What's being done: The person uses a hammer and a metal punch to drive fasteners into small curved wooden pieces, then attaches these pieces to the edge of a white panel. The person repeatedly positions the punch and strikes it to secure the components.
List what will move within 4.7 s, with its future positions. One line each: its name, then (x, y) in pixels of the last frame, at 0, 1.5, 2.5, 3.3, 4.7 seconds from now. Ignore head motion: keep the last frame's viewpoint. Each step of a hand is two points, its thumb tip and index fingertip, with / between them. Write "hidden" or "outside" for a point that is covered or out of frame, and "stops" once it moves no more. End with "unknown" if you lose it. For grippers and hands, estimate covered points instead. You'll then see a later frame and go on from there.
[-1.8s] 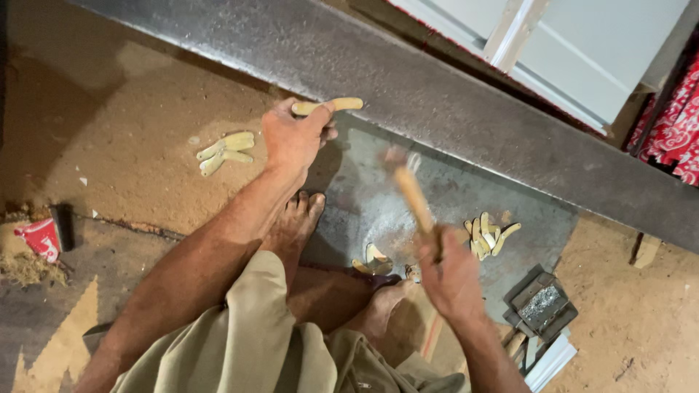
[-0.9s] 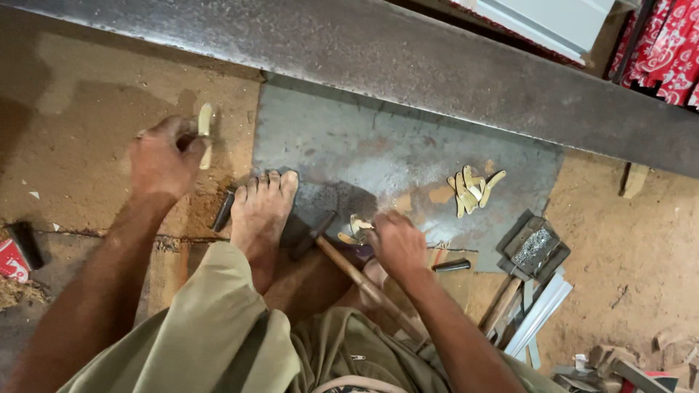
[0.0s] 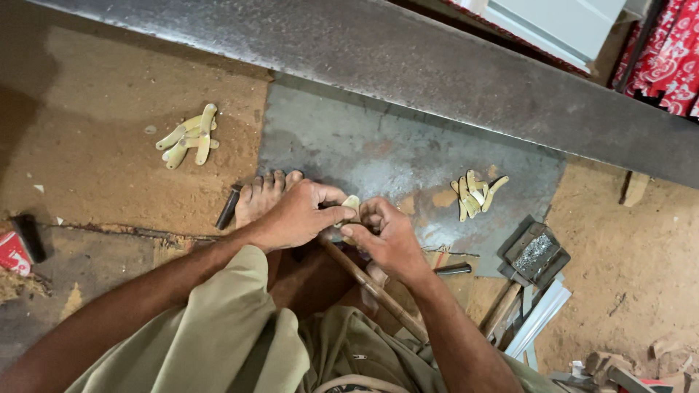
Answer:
wooden-handled hammer: (355, 273) (397, 93) (387, 102) (377, 273) (377, 273)
small curved yellowish piece: (348, 209) (335, 60) (341, 50) hidden (321, 193)
left hand: (350, 213)/(349, 209) (335, 63)/(330, 56) (319, 67)/(316, 64) (332, 227)/(328, 215) (333, 213)/(321, 192)
right hand: (352, 224)/(359, 220) (388, 122)/(398, 130) (386, 131)/(398, 135) (356, 208)/(368, 202) (343, 205)/(345, 198)

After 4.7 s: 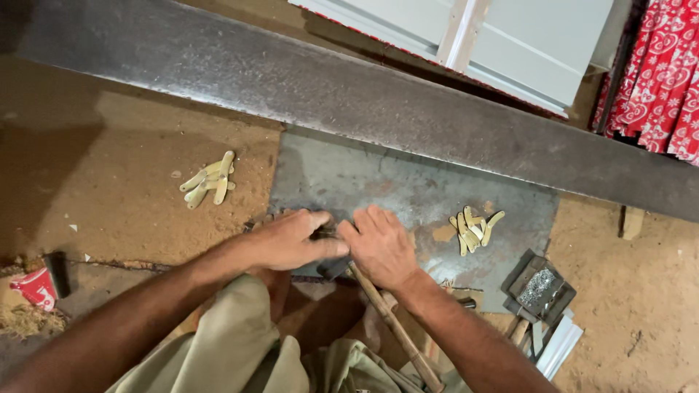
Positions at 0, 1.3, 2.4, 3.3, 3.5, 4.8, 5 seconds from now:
wooden-handled hammer: (382, 309) (382, 309) (382, 309) (377, 278) (390, 222) (387, 300) (387, 300)
small curved yellowish piece: (328, 229) (323, 142) (329, 120) (329, 123) (331, 121) (351, 161) (344, 156)
left hand: (338, 249)/(327, 229) (316, 143)/(323, 137) (319, 113)/(327, 115) (317, 116)/(312, 104) (321, 114)/(309, 97) (353, 154)/(334, 166) (345, 152)/(329, 159)
right hand: (348, 241)/(350, 234) (384, 227)/(385, 221) (386, 180)/(389, 196) (381, 291)/(393, 283) (389, 234)/(402, 227) (411, 257)/(399, 249) (397, 240)/(393, 234)

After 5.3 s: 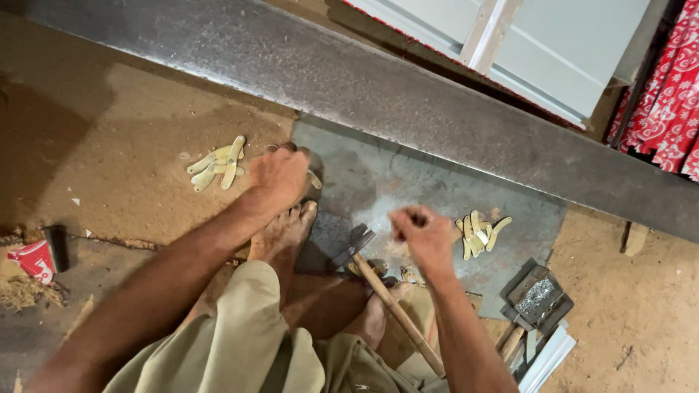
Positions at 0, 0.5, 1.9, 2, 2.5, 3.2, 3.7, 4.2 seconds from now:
wooden-handled hammer: (386, 297) (386, 297) (376, 278) (376, 279) (392, 219) (411, 141) (445, 155) (402, 143)
small curved yellowish piece: (310, 178) (315, 176) (343, 115) (345, 115) stops
left hand: (309, 170)/(304, 158) (305, 179)/(304, 171) (333, 114)/(336, 107) (333, 115)/(334, 111) (336, 117)/(325, 111) (340, 120)/(328, 114) stops
right hand: (393, 213)/(396, 214) (358, 102)/(362, 95) (364, 280)/(379, 269) (366, 284)/(379, 270) (392, 231)/(401, 220) (410, 169)/(426, 145) (439, 167)/(445, 144) (406, 167)/(419, 139)

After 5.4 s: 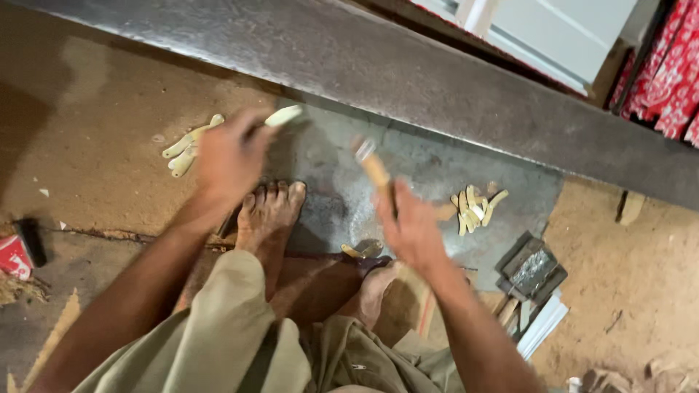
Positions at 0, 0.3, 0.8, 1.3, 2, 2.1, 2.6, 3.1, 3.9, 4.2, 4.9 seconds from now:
wooden-handled hammer: (380, 180) (350, 272) (356, 270) (356, 270) (356, 270) (356, 270) (356, 270) (356, 270) (356, 270) (356, 270) (354, 248)
small curved yellowish piece: (278, 117) (215, 136) (203, 147) stops
small curved yellowish piece: hidden hidden (352, 228) (362, 233) (358, 187) (354, 177) (325, 128) (317, 94) (313, 76) (326, 86) (325, 88)
left hand: (278, 122)/(276, 107) (213, 136)/(199, 119) (312, 173)/(312, 162) (349, 208)/(348, 195) (345, 197)/(353, 194) (342, 187)/(349, 186) (318, 131)/(328, 120) (315, 90)/(313, 83) (309, 58)/(312, 50) (324, 64)/(324, 54) (316, 79)/(315, 78)
right hand: (380, 196)/(390, 196) (359, 250)/(359, 249) (374, 233)/(378, 221) (374, 231)/(372, 218) (524, 258)/(527, 260) (514, 262)/(522, 262) (522, 259)/(528, 272) (524, 253)/(529, 261) (339, 82)/(339, 76) (373, 100)/(369, 94) (361, 261)/(370, 251)

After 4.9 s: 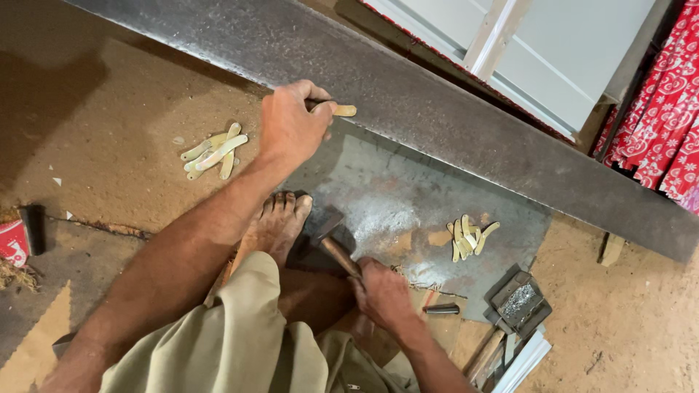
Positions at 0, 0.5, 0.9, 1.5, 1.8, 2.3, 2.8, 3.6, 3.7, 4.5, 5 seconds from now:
wooden-handled hammer: (349, 265) (402, 155) (392, 144) (469, 159) (393, 171) (376, 288) (376, 288) (369, 279) (365, 273) (387, 199) (453, 168)
small curved yellowish piece: (340, 110) (341, 112) (342, 113) (342, 113) (332, 116) (319, 161) (322, 107) (340, 113) stops
left hand: (333, 101)/(332, 99) (335, 102)/(319, 95) (336, 106)/(322, 102) (334, 106)/(321, 105) (326, 112)/(318, 106) (302, 159)/(316, 152) (314, 116)/(317, 112) (341, 105)/(347, 99) (339, 107)/(344, 101) (335, 112)/(329, 108) (336, 114)/(329, 111)
right hand: (354, 280)/(363, 270) (397, 179)/(415, 159) (398, 176)/(410, 158) (446, 185)/(438, 188) (386, 194)/(396, 203) (400, 244)/(395, 236) (384, 133)/(381, 132) (351, 259)/(365, 252) (350, 275)/(366, 262) (387, 219)/(393, 220) (418, 178)/(420, 169)

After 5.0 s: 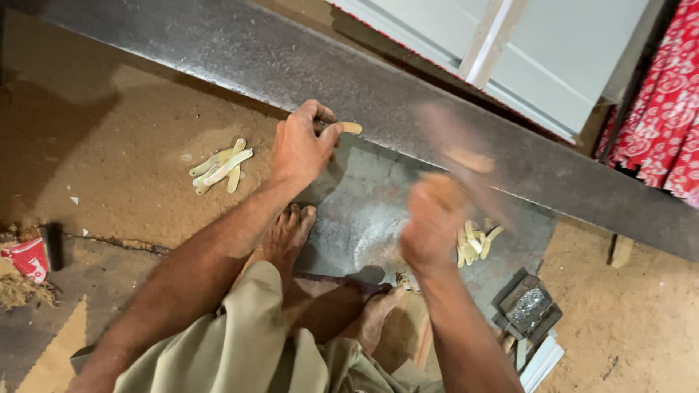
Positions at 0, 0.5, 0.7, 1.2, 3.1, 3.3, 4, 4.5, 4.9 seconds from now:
wooden-handled hammer: (453, 175) (399, 237) stops
dark metal punch: hidden hidden hidden hidden hidden hidden (424, 99) (433, 99) (432, 112)
small curved yellowish piece: (345, 128) (350, 218) (368, 240) (359, 205) hidden hidden hidden hidden hidden
white panel with red patterned edge: (501, 41) (501, 41) (501, 41) (501, 41) (515, 46) (506, 65) (512, 76) (519, 74) (517, 69)
left hand: (337, 126)/(331, 124) (338, 211)/(345, 202) (324, 198)/(325, 196) (223, 183)/(208, 185) (368, 94)/(367, 79) (402, 102)/(397, 90) (420, 104)/(414, 100) (431, 106)/(423, 100) (431, 113)/(423, 103)
right hand: (418, 186)/(421, 177) (365, 248)/(374, 230) (384, 258)/(384, 248) (408, 252)/(424, 221) (544, 125)/(562, 116) (586, 201)/(589, 197) (529, 308)/(531, 299) (519, 311)/(521, 307) (523, 312)/(526, 311)

